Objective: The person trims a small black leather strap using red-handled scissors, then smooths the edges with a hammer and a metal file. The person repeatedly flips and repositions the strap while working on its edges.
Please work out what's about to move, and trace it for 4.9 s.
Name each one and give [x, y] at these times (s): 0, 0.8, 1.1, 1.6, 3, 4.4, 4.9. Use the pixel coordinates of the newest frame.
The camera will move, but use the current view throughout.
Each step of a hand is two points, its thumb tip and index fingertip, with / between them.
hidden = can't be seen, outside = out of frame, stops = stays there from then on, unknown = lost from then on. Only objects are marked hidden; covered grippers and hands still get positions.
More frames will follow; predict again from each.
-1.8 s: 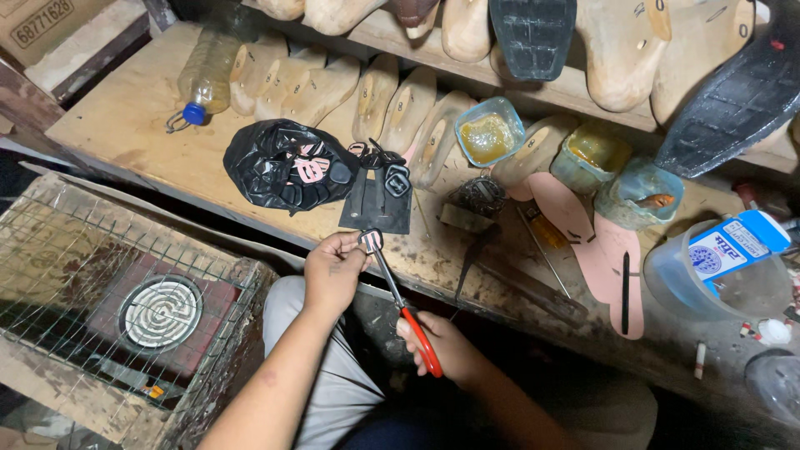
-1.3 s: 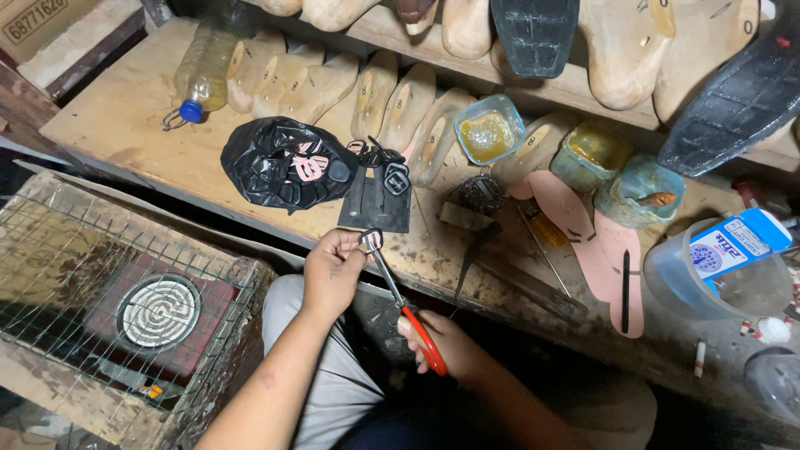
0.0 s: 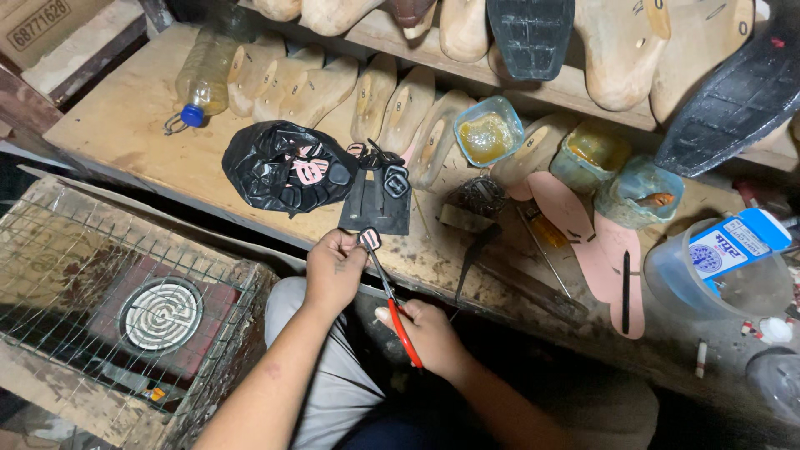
red-handled scissors: [392, 305] [439, 274] [450, 263] [459, 282] [408, 322] [407, 330] [412, 332]
small black leather buckle piece: [370, 239] [388, 266] [404, 287] [396, 279] [365, 241] [373, 248] [366, 256]
left hand: [362, 248]/[363, 247] [381, 275]/[382, 255] [395, 292]/[399, 270] [390, 289]/[395, 254] [350, 242]/[356, 235] [360, 246]/[366, 235] [349, 251]/[361, 239]
right hand: [378, 313]/[392, 324] [411, 302]/[420, 277] [421, 293]/[431, 266] [424, 307]/[444, 263] [419, 349]/[397, 343] [412, 362]/[405, 365] [434, 355]/[403, 361]

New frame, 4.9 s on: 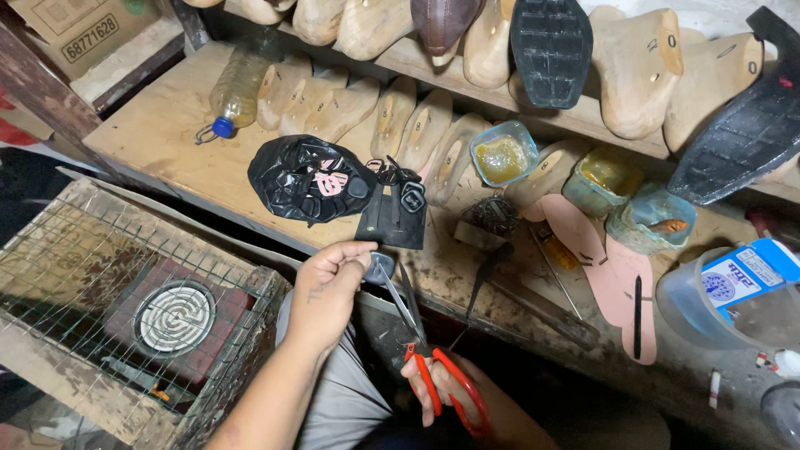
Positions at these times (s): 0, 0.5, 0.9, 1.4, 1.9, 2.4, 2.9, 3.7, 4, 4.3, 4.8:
small black leather buckle piece: [380, 267] [379, 275] [378, 273] [373, 253] [381, 262] [382, 267] [381, 270] [387, 264] [389, 265] [390, 265] [387, 274]
left hand: [364, 261]/[375, 251] [368, 264]/[379, 255] [366, 262]/[378, 255] [359, 258]/[365, 238] [375, 270]/[380, 254] [373, 274]/[378, 263] [373, 273]/[381, 263] [375, 278]/[378, 274] [377, 274]/[382, 272] [381, 272]/[384, 271] [370, 268]/[384, 260]
right hand: [442, 369]/[411, 374] [426, 368]/[418, 370] [421, 370]/[426, 377] [422, 383]/[431, 377] [416, 376]/[425, 362] [412, 377]/[429, 350] [417, 373]/[434, 365] [421, 368]/[444, 334] [423, 370]/[440, 347] [421, 371]/[435, 366] [419, 381]/[447, 375]

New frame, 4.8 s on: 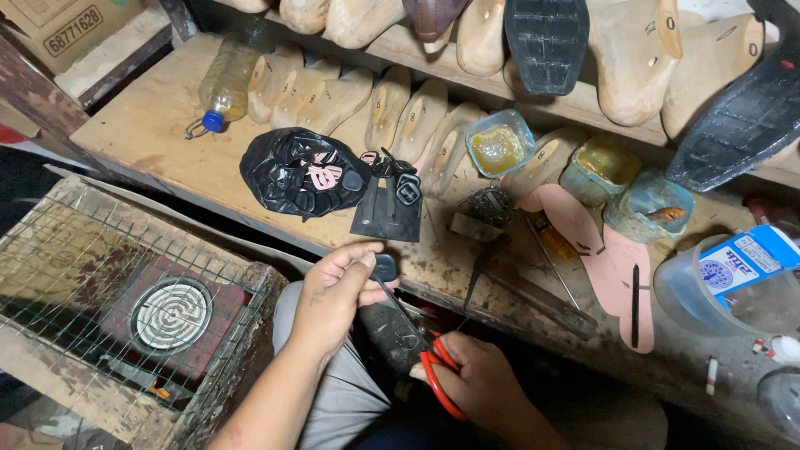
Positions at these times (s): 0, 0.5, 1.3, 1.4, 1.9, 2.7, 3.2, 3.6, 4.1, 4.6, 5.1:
left hand: [367, 262]/[380, 253] [371, 261]/[378, 259] [371, 262]/[381, 264] [372, 262]/[381, 266] [372, 261]/[381, 268] [376, 259]/[386, 257] [373, 262]/[384, 268] [373, 263]/[384, 267] [373, 266]/[384, 271] [372, 263]/[376, 238] [378, 271]/[380, 249]
right hand: [417, 374]/[445, 367] [431, 368]/[416, 361] [427, 362]/[416, 366] [426, 363]/[416, 367] [421, 360]/[413, 368] [428, 363]/[412, 365] [423, 371]/[422, 368] [419, 371]/[436, 376] [420, 375]/[452, 379] [418, 375]/[426, 367] [414, 370]/[431, 353]

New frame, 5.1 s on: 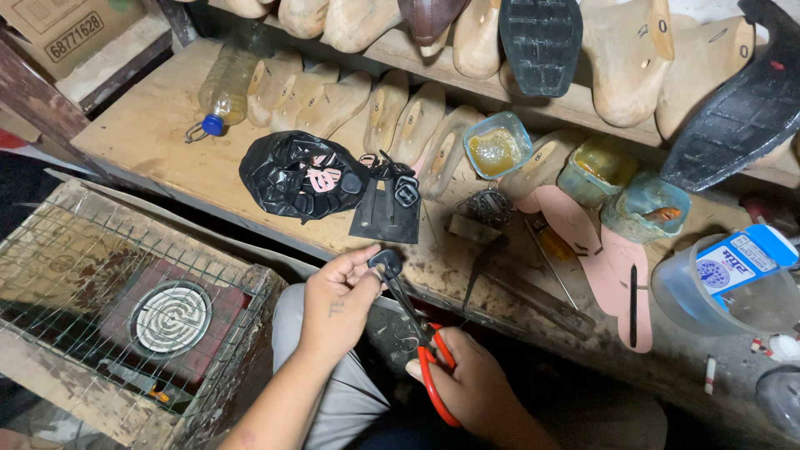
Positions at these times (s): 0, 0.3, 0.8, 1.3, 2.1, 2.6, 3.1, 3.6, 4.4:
red-handled scissors: [422, 337] [424, 336] [424, 339] [425, 340] [426, 334] [428, 340] [457, 318] [569, 253] [574, 249]
small black leather buckle piece: [385, 265] [383, 266] [381, 268] [382, 271] [389, 262] [388, 263] [354, 253] [386, 273] [407, 288]
left hand: [377, 272]/[379, 250] [373, 271]/[378, 253] [372, 269]/[380, 255] [375, 275]/[378, 259] [377, 266]/[382, 265] [378, 267]/[381, 264] [343, 252]/[349, 243] [380, 279]/[379, 259] [404, 302]/[409, 279]
right hand: [413, 371]/[430, 354] [414, 365]/[434, 359] [415, 369]/[441, 366] [428, 365]/[448, 360] [421, 367]/[442, 354] [420, 364]/[432, 364] [458, 351]/[473, 337] [568, 271]/[578, 264] [417, 289]/[415, 275]

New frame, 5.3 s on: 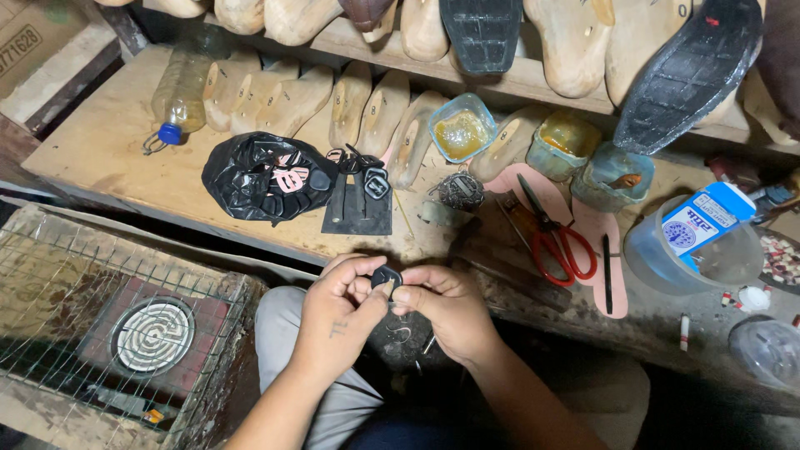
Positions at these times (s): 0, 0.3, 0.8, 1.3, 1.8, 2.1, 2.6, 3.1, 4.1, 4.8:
small black leather buckle piece: [386, 279] [397, 270] [396, 281] [398, 279] [391, 280] [391, 283] [376, 258] [377, 260] [376, 262] [382, 266]
cobbler's hammer: [499, 269] [499, 269] [499, 269] [499, 269] [499, 269] [499, 269] [480, 257] [443, 254] [412, 247] [402, 251]
left hand: [386, 292]/[385, 263] [398, 296]/[403, 270] [384, 287]/[389, 287] [391, 289]/[398, 277] [390, 292]/[391, 262] [389, 292]/[390, 263] [372, 269]/[378, 259] [380, 273]/[367, 244] [380, 273]/[361, 241] [379, 274]/[355, 238]
right hand: [405, 292]/[401, 281] [414, 280]/[404, 275] [414, 282]/[409, 270] [407, 288]/[408, 275] [405, 299]/[396, 280] [410, 300]/[408, 287] [485, 282]/[493, 249] [438, 282]/[439, 253] [418, 275]/[405, 241] [402, 282]/[398, 253]

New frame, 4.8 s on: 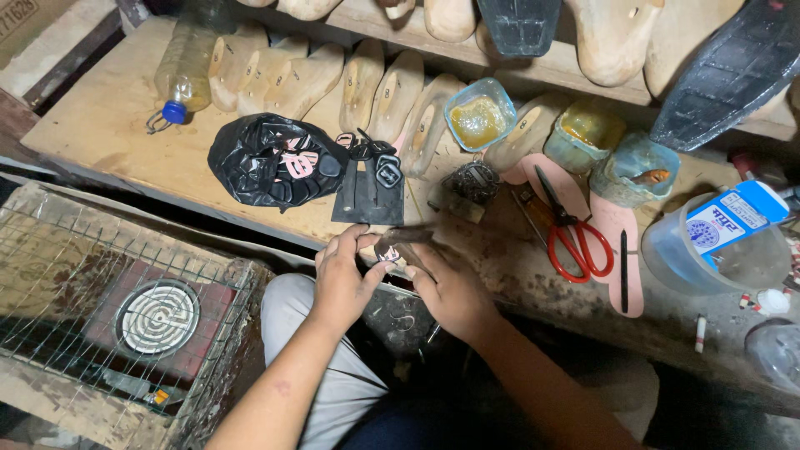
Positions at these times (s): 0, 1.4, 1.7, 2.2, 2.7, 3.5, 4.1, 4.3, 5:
small black leather buckle piece: [391, 256] [404, 269] [394, 258] [398, 266] [395, 259] [397, 254] [395, 255] [394, 255] [388, 260]
cobbler's hammer: [414, 243] [436, 315] [439, 320] [422, 333] [444, 313] [421, 233] [418, 244] [415, 237] [484, 266]
left hand: [387, 265]/[364, 227] [390, 272]/[404, 259] [382, 260]/[391, 239] [384, 266]/[394, 252] [381, 262]/[388, 252] [397, 272]/[396, 256] [395, 270]/[396, 259] [396, 269]/[397, 260] [379, 258]/[384, 241]
right hand: [412, 274]/[408, 244] [417, 322]/[414, 310] [427, 320]/[423, 303] [411, 330]/[408, 307] [422, 320]/[430, 307] [414, 251]/[409, 236] [414, 266]/[410, 249] [406, 258]/[402, 240] [459, 278]/[457, 263]

